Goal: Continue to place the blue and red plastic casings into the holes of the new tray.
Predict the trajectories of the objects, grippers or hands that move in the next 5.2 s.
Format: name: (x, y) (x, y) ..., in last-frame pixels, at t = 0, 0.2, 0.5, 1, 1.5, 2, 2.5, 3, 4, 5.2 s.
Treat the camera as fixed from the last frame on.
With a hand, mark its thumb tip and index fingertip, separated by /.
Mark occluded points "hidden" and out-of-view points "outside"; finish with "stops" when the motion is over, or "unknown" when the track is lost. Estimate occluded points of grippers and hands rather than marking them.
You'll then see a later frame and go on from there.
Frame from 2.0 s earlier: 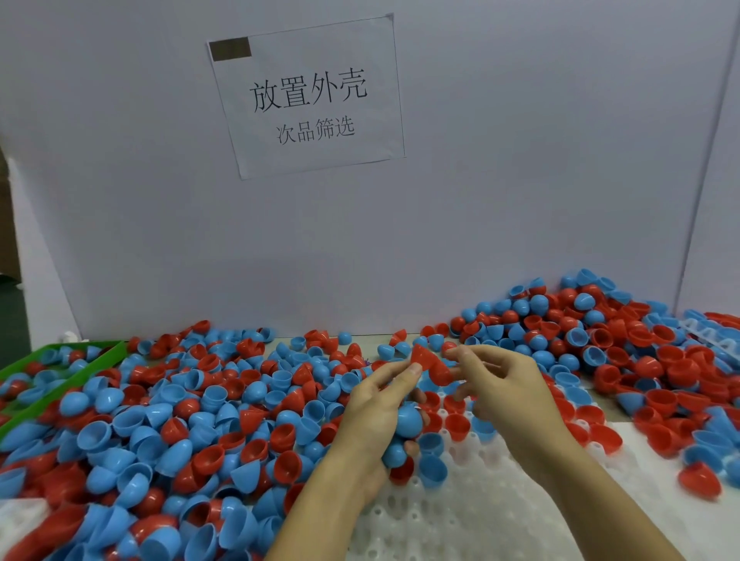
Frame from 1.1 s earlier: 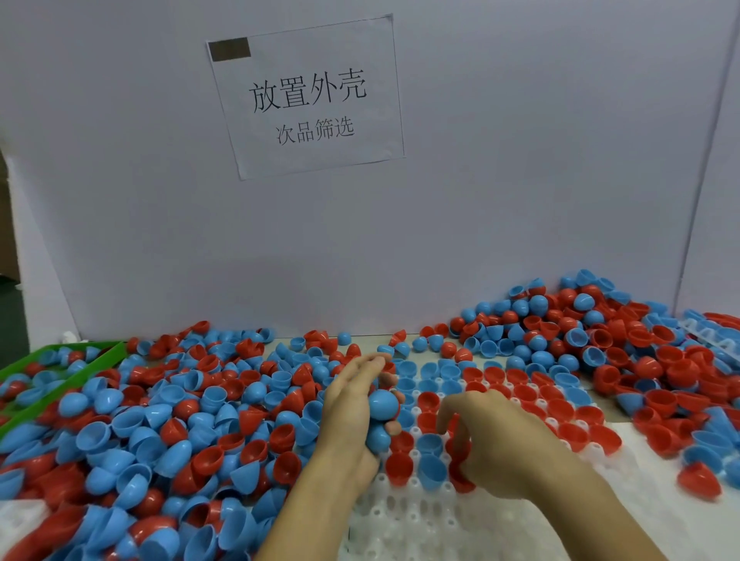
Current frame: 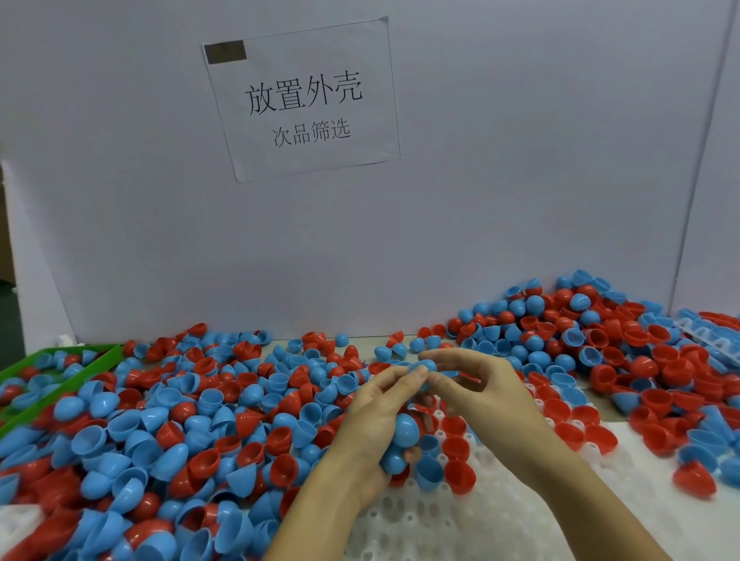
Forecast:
handful of blue and red casings: (402, 437) (403, 439) (397, 435) (397, 435) (413, 446) (405, 421) (400, 429) (406, 446) (387, 419) (396, 403)
blue plastic casing: (423, 368) (465, 341) hidden hidden hidden hidden hidden hidden hidden hidden
blue plastic casing: hidden hidden hidden hidden hidden (426, 382) (452, 348) (448, 395) (493, 480) (493, 481)
blue plastic casing: hidden hidden hidden hidden hidden hidden (426, 357) (434, 374) (485, 452) (486, 453)
left hand: (428, 366)/(436, 367) (428, 364)/(438, 376) (412, 364)/(422, 380) (410, 377)/(421, 379) (425, 370)/(449, 376) (419, 362)/(450, 377) (421, 365)/(437, 378) (438, 372)/(437, 401) (382, 365)/(408, 366) (417, 360)/(414, 362)
right hand: (421, 366)/(415, 352) (470, 337)/(470, 323) unknown

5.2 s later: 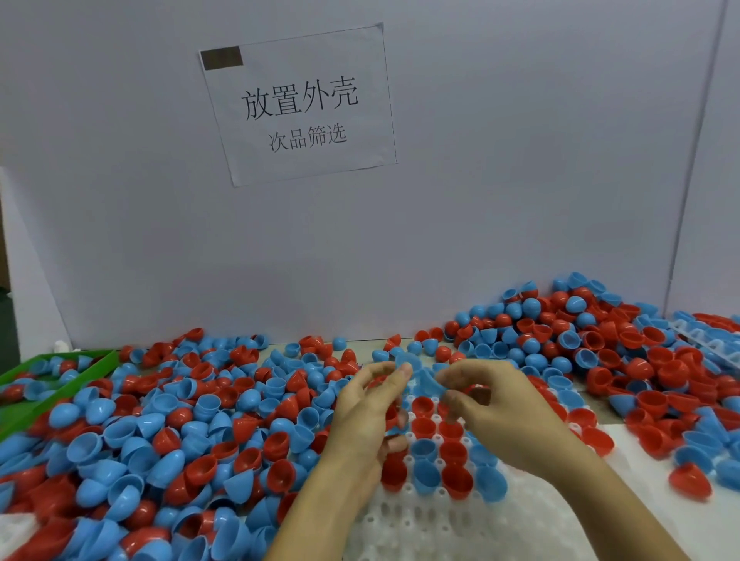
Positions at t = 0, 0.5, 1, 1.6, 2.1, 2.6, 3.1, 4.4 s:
blue plastic casing: (428, 383) (454, 391) (525, 488) stops
blue plastic casing: (407, 363) (456, 376) (512, 459) stops
red plastic casing: hidden hidden (415, 401) (437, 424) (560, 495) stops
red plastic casing: hidden hidden (392, 387) (446, 411) (543, 463) stops
left hand: (414, 364)/(411, 366) (462, 401)/(446, 381) (399, 389)/(413, 363) (471, 441)/(454, 389) (420, 386)/(419, 376) (340, 318)/(336, 307) (333, 388)/(311, 364) (293, 362)/(295, 337)
right hand: (439, 390)/(429, 386) (455, 382)/(450, 385) (509, 463)/(500, 450) (432, 413)/(432, 429) (549, 457)/(541, 453) (519, 411)/(532, 430) (497, 399)/(485, 398) (485, 397)/(470, 394)

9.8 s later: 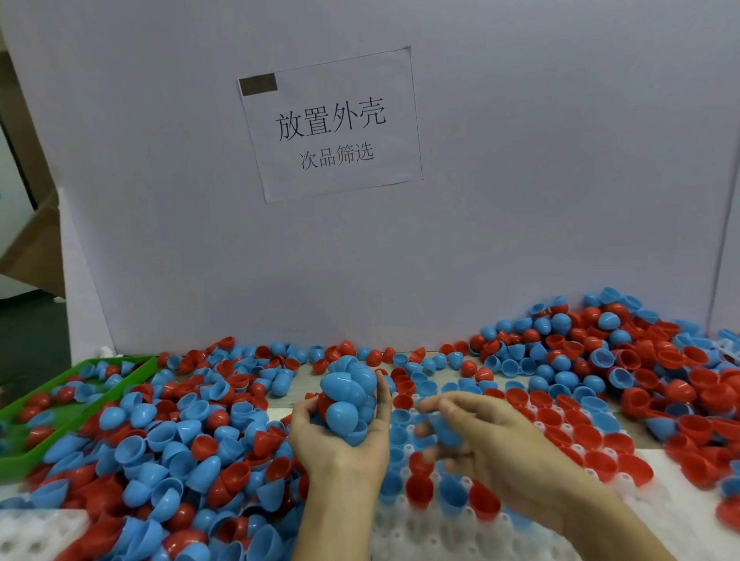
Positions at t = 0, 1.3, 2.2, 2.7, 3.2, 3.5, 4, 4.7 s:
handful of blue and red casings: (348, 399) hidden hidden hidden hidden (392, 417) (400, 418) (412, 422)
blue plastic casing: hidden hidden hidden hidden hidden (633, 463) (640, 529) hidden

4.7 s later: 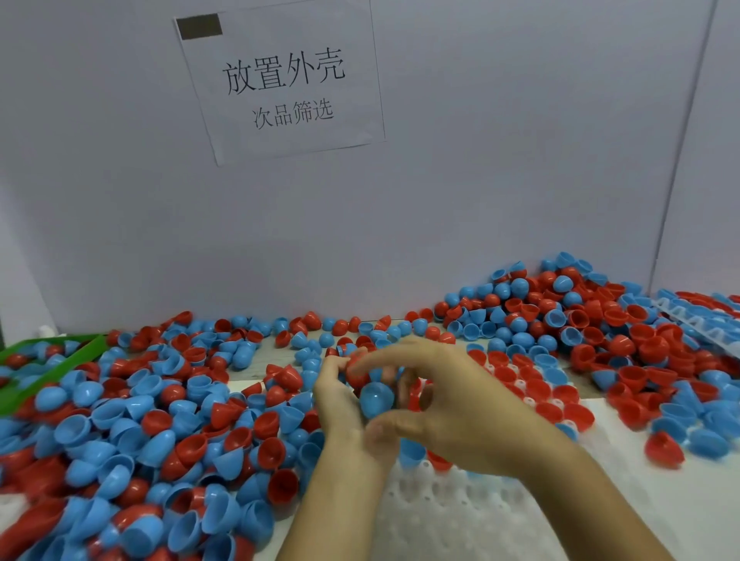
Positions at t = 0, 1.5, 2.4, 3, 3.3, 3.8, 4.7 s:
handful of blue and red casings: (370, 384) (347, 380) (349, 382) (333, 379) (340, 376) stops
blue plastic casing: hidden (352, 397) (357, 402) (456, 347) (453, 361) (621, 445) (611, 472)
left hand: (363, 351)/(370, 362) (337, 352)/(337, 376) (343, 356)/(341, 381) (325, 353)/(329, 354) (332, 351)/(336, 345) (342, 357)/(346, 345) (333, 352)/(338, 342)
right hand: (361, 424)/(344, 369) (365, 380)/(348, 379) (362, 360)/(346, 406) (451, 351)/(457, 326) (455, 363)/(454, 322) (611, 443)/(593, 420) (480, 372)/(479, 370)

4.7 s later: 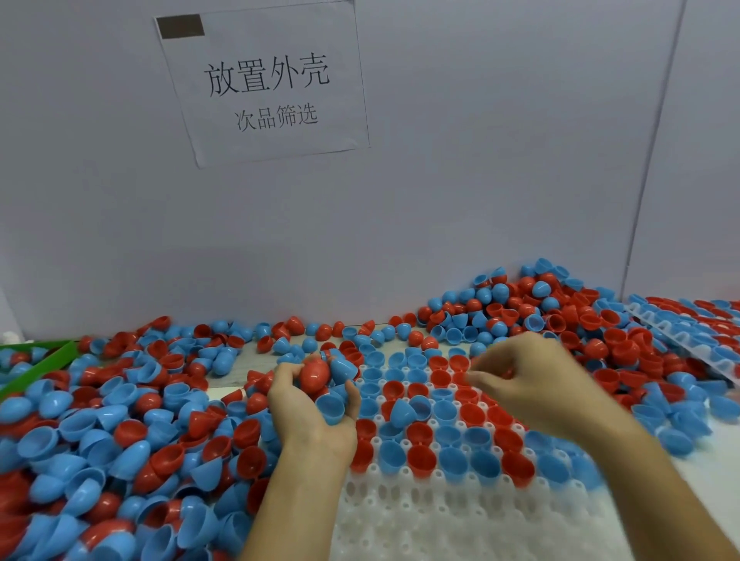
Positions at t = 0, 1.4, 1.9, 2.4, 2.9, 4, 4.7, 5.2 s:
handful of blue and red casings: (326, 383) (321, 383) (309, 397) (296, 412) (244, 398) (272, 401) (312, 402) (305, 407)
blue plastic casing: hidden (319, 366) (291, 388) (324, 401) (321, 495) (325, 486) hidden hidden
blue plastic casing: hidden hidden hidden hidden (267, 380) (293, 386) (342, 376) (434, 381)
left hand: (316, 359)/(321, 348) (303, 365)/(314, 374) unknown
right hand: (462, 377)/(461, 375) (321, 410)/(315, 399) (310, 420)/(286, 393) (334, 401)/(322, 389) (316, 479)/(326, 478) (322, 464)/(326, 452) (333, 375)/(333, 363) (431, 368)/(414, 360)

